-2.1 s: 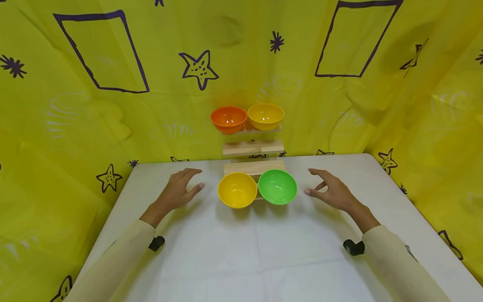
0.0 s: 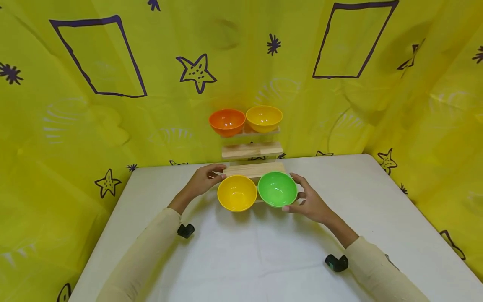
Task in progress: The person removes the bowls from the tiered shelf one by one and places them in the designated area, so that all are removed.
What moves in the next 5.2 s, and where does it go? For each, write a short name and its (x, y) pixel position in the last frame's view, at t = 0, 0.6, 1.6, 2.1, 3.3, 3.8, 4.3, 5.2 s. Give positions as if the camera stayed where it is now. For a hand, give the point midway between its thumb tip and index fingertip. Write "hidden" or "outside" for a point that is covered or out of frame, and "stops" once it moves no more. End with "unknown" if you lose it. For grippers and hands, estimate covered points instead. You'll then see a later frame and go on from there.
green plastic bowl: (277, 190) (277, 189) (281, 191) (286, 193) (288, 210) (286, 218) (281, 226) (265, 240)
right hand: (290, 191) (287, 190) (290, 192) (294, 194) (298, 210) (295, 217) (291, 225) (274, 237)

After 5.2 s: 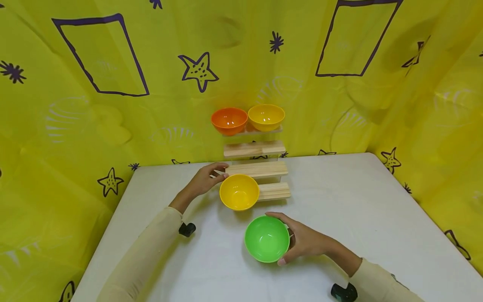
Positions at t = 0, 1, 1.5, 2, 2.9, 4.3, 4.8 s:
green plastic bowl: (267, 239) (245, 249) (237, 250) (227, 250) (224, 251) (228, 253) (228, 253)
right hand: (276, 237) (253, 246) (245, 247) (235, 247) (231, 250) (243, 248) (260, 248)

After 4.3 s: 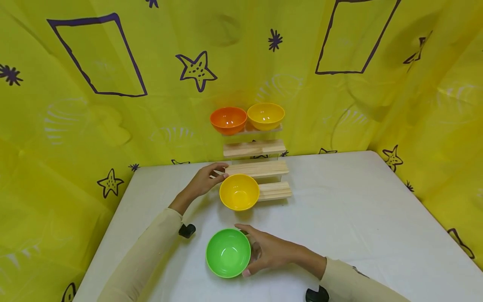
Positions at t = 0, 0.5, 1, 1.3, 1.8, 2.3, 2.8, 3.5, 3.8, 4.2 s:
right hand: (243, 249) (261, 249) (272, 214) (271, 201) (264, 193) (255, 191) (248, 193) stops

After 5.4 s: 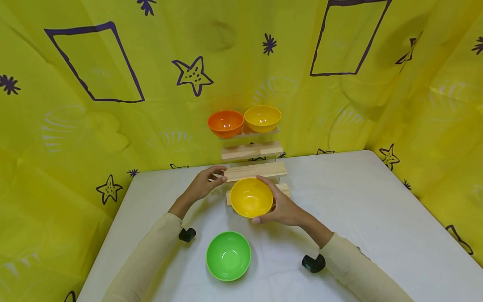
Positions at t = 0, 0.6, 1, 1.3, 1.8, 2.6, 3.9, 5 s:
yellow plastic bowl: (251, 197) (259, 199) (263, 201) (266, 204) (269, 209) (271, 221) (276, 234) (274, 245)
right hand: (258, 197) (266, 198) (270, 200) (273, 204) (276, 210) (279, 220) (285, 232) (282, 243)

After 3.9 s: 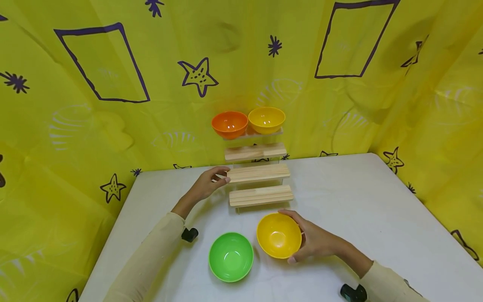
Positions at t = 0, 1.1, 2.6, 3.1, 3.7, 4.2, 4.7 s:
yellow plastic bowl: (279, 236) (277, 246) stops
right hand: (288, 234) (285, 244) (290, 243) (302, 209) (302, 172) (300, 143) (294, 127)

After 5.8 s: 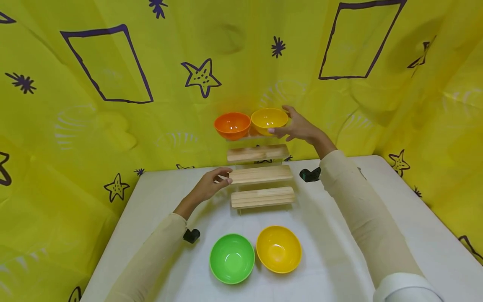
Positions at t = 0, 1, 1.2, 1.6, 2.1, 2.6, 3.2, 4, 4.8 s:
yellow plastic bowl: (269, 121) (269, 121) (272, 120) (275, 120) (282, 124) (288, 132) (293, 145) (301, 164) (308, 180)
right hand: (280, 117) (278, 117) (280, 117) (283, 117) (289, 121) (296, 129) (301, 144) (309, 163) (316, 181)

